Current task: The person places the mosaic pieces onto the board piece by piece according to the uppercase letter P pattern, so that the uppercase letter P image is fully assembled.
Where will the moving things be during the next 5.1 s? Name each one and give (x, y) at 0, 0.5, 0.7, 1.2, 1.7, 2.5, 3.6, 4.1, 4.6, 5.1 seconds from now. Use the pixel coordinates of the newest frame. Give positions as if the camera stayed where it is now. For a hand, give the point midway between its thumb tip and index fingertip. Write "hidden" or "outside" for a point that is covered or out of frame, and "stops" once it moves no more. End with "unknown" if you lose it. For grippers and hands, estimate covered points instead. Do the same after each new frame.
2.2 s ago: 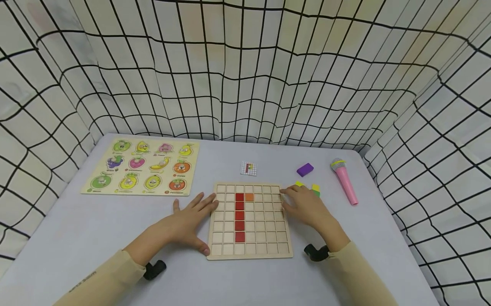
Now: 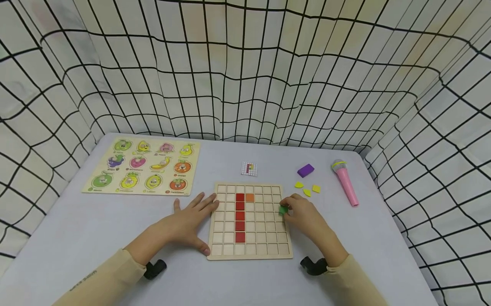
green square tile: (283, 210) (268, 212) (261, 214) (251, 216) stops
yellow quarter-circle tile: (307, 193) (307, 193) (307, 193) (307, 193) (307, 193) hidden hidden hidden (278, 210) (261, 214)
right hand: (273, 210) (257, 213) (250, 214) (240, 215) (240, 215) (277, 197) (292, 202) (291, 201) (271, 206) (254, 211)

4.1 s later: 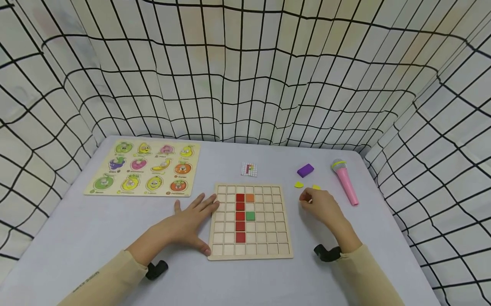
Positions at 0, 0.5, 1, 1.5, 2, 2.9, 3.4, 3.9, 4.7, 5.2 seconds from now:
yellow quarter-circle tile: hidden (278, 210) (261, 214) stops
yellow square tile: (316, 188) (316, 188) (316, 188) (316, 188) (316, 188) (315, 188) (305, 198) (286, 200) (260, 206) (260, 206)
right hand: (291, 201) (271, 206) (254, 211) (251, 213) (251, 210) (300, 188) (296, 199) (277, 201) (251, 205) (259, 199)

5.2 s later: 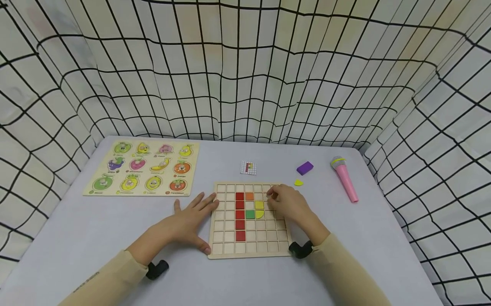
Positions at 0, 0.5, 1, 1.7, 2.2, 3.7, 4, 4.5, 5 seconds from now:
yellow quarter-circle tile: (298, 183) (294, 184) (295, 188) (274, 192) (270, 195) (256, 195) (256, 196) (258, 195) (252, 205)
right hand: (258, 198) (280, 187) (286, 188) (264, 194) (258, 196) (247, 193) stops

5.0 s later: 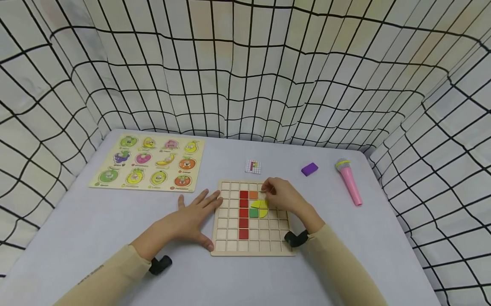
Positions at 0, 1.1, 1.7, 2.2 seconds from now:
yellow quarter-circle tile: (256, 204) (266, 197) stops

